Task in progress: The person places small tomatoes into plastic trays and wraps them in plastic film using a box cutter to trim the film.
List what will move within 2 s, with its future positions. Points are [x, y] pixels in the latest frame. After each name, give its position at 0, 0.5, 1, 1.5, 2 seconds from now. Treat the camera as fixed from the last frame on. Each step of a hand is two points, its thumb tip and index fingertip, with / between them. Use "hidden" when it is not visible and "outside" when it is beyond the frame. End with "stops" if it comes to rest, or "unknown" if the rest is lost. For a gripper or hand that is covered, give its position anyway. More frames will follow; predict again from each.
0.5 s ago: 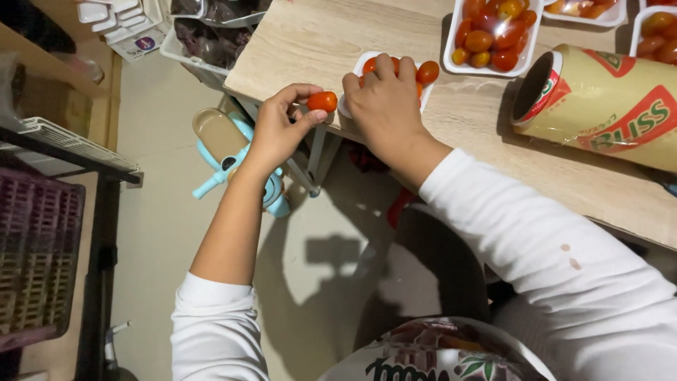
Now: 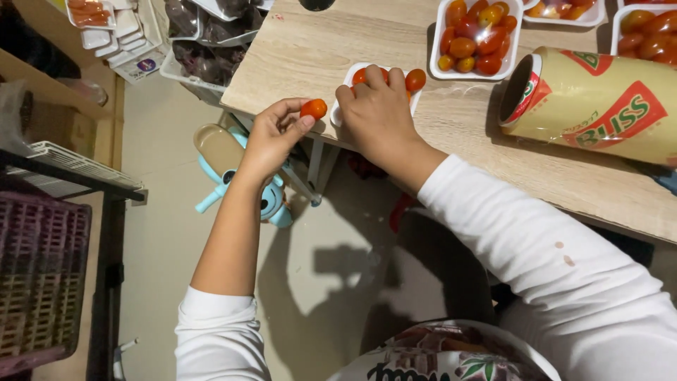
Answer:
red cherry tomato: [313, 109] [331, 114] [357, 113] stops
left hand: [312, 119]/[312, 104] [332, 126]/[329, 108] [355, 124]/[349, 108] [348, 119]/[344, 114] [332, 101]/[330, 89]
right hand: [349, 107]/[357, 108] [348, 124]/[355, 111] [376, 84]/[384, 70] [357, 99]/[369, 100] [360, 106]/[361, 98]

